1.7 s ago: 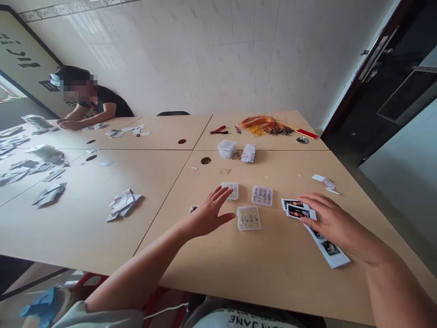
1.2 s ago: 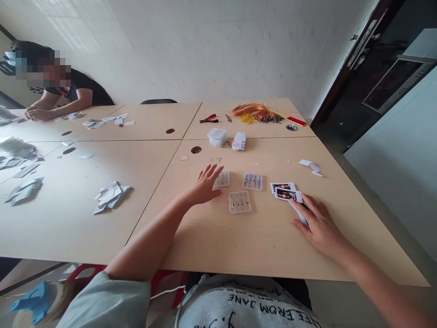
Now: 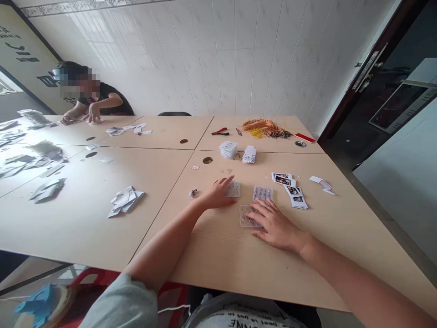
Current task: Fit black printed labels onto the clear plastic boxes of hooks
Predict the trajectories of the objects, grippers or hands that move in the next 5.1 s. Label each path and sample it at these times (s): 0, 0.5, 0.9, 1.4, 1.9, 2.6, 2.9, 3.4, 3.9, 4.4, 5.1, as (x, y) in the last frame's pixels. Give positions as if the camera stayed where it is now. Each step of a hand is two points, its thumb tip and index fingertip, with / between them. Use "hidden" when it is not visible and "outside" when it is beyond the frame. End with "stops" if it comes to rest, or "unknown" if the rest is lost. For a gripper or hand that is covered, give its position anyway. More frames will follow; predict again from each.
clear plastic box of hooks: (232, 189) (241, 209) (244, 207) (246, 205) (246, 205) (246, 205) (246, 205) (248, 205) (242, 200) (249, 192) (249, 192)
clear plastic box of hooks: (232, 199) (235, 204) (237, 208) (236, 209) (236, 209) (236, 209) (236, 209) (239, 207) (232, 200) hidden hidden
clear plastic box of yellow hooks: (250, 216) (257, 215) (261, 216) (260, 216) (260, 216) (260, 216) (264, 214) (266, 211) (264, 205) (264, 205) hidden
stack of clear plastic hook boxes: (228, 149) (228, 149) (228, 149) (228, 149) (217, 157) (247, 177) (244, 169) (245, 165) stops
pile of black printed labels: (290, 189) (290, 189) (290, 189) (290, 189) (290, 189) (290, 189) (290, 189) (290, 189) (293, 190) (290, 184) (282, 164)
left hand: (234, 201)/(235, 178) (235, 221)/(246, 193) (248, 216)/(246, 182) (231, 149)/(226, 144) (220, 157)/(215, 152) (248, 180)/(247, 170) (246, 179)/(240, 158) (241, 216)/(246, 195) (239, 209)/(239, 190) (266, 188)/(264, 170) (276, 183)/(275, 177)
right hand: (253, 231)/(245, 217) (260, 223)/(251, 213) (261, 226)/(254, 212) (260, 220)/(255, 206) (261, 217)/(253, 206) (261, 226)/(253, 209) (263, 222)/(253, 210) (269, 223)/(256, 209) (286, 179)/(287, 176) (285, 185)/(285, 177) (287, 189)/(286, 176)

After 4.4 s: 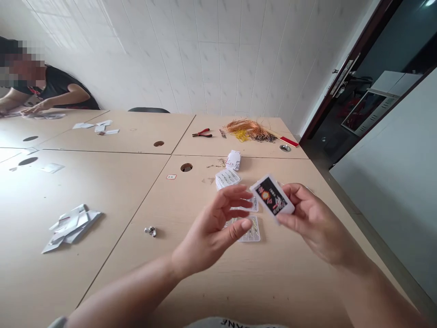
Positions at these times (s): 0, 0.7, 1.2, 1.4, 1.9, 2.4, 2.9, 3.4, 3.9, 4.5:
pile of black printed labels: (277, 198) (271, 190) stops
black printed label with white backing: (272, 199) (265, 223) (274, 207) (269, 213) (259, 220) (266, 221) (265, 210) (257, 223) stops
left hand: (251, 220)/(249, 195) (264, 221)/(262, 213) (258, 221)/(259, 201) (257, 212)/(257, 199) (255, 209)/(262, 204) (257, 220)/(259, 195) (264, 227)/(263, 221) (264, 221)/(264, 221) (262, 218)/(264, 218) (263, 213)/(251, 206)
right hand: (273, 210)/(272, 198) (276, 223)/(275, 209) (295, 204)/(304, 190) (284, 220)/(277, 205) (275, 222)/(274, 213) (274, 225)/(273, 204) (274, 218)/(267, 213) (268, 222)/(265, 228) (275, 217)/(267, 224) (271, 220)/(263, 228)

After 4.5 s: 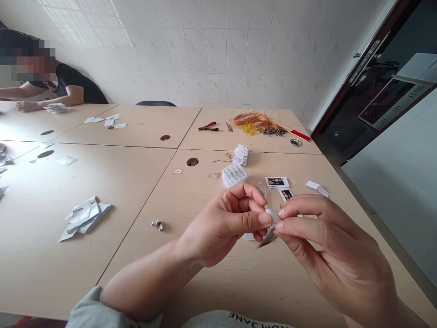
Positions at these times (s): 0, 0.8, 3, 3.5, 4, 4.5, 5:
clear plastic box of hooks: (237, 218) (237, 218) (237, 218) (237, 218) (237, 218) (233, 214) (306, 218)
black printed label with white backing: (270, 230) (273, 243) (282, 240) (287, 226) (331, 204) (295, 239) (366, 258)
left hand: (277, 216)/(262, 207) (266, 210)/(256, 209) (270, 215)/(272, 200) (287, 260)/(289, 206) (225, 194)/(233, 189) (232, 231)/(234, 200) (258, 229)/(285, 183)
right hand: (285, 224)/(276, 232) (285, 231)/(278, 216) unknown

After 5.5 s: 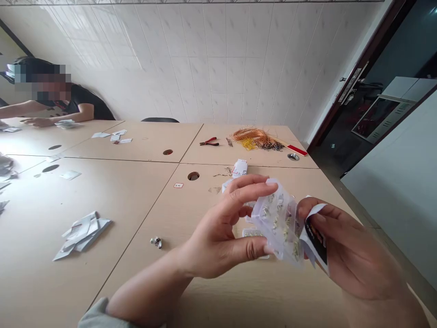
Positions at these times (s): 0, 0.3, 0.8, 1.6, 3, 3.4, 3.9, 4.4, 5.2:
clear plastic box of hooks: (279, 221) (271, 221) (263, 252) (266, 228) (260, 234) (261, 227) (261, 227) (260, 224) (256, 191)
black printed label with white backing: (315, 239) (315, 242) (342, 290) (320, 295) (291, 266) (287, 261) (285, 260) (282, 258) (276, 211)
left hand: (280, 261)/(281, 190) (266, 234)/(257, 214) (262, 224)/(266, 205) (268, 238)/(279, 225) (265, 220)/(281, 206) (275, 229)/(285, 211) (274, 230)/(287, 213) (273, 225)/(283, 211) (271, 189)/(274, 177)
right hand: (310, 210)/(303, 219) (306, 205)/(299, 217) (348, 275)/(337, 277) (337, 302)/(319, 284) (291, 254)/(289, 243) (286, 251)/(285, 235) (286, 254)/(279, 238) (283, 256)/(276, 234) (273, 213)/(268, 195)

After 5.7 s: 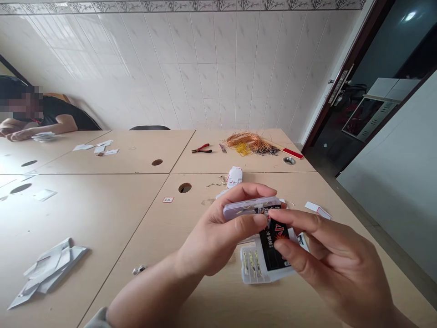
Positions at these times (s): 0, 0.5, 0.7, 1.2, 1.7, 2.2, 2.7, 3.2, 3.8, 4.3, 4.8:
clear plastic box of hooks: (251, 214) (252, 214) (252, 214) (252, 214) (252, 215) (252, 215) (252, 213) (252, 212) (252, 210) (241, 214) (246, 217)
black printed label with white backing: (276, 241) (276, 241) (276, 241) (275, 241) (275, 241) (276, 241) (275, 241) (276, 240) (276, 240) (263, 221) (275, 222)
right hand: (274, 236)/(266, 216) (274, 240)/(267, 218) (274, 241)/(267, 219) (273, 242)/(267, 217) (273, 242)/(266, 218) (273, 243)/(267, 221) (272, 243)/(265, 217) (273, 243)/(266, 218) (277, 243)/(273, 209) (282, 230)/(283, 205) (273, 223)/(280, 212)

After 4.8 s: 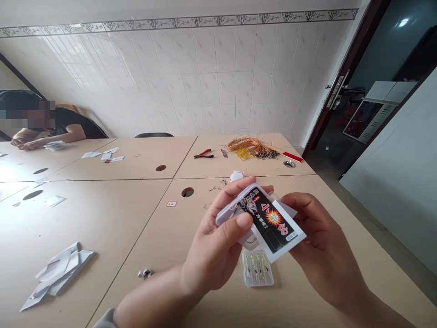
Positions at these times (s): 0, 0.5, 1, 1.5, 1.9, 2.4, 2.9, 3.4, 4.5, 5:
clear plastic box of hooks: (244, 217) (259, 227) (260, 231) (268, 245) (261, 222) (262, 221) (259, 217) (258, 215) (250, 215) (249, 216)
black printed label with white backing: (270, 220) (269, 227) (272, 231) (285, 229) (293, 231) (282, 228) (283, 235) (284, 236) (279, 244) (274, 237)
left hand: (249, 208)/(252, 181) (266, 222)/(274, 199) (272, 227)/(277, 200) (269, 266)/(268, 187) (272, 236)/(277, 190) (261, 229)/(286, 197) (263, 226)/(278, 198) (263, 226)/(276, 195) (252, 214)/(266, 194) (261, 213)/(268, 197)
right hand: (269, 222)/(276, 212) (280, 225)/(273, 210) (282, 231)/(281, 198) (289, 229)/(283, 212) (293, 227)/(288, 218) (290, 213)/(289, 215) (284, 226)/(302, 235) (284, 229)/(308, 240) (280, 245)/(269, 224) (276, 245)/(276, 210)

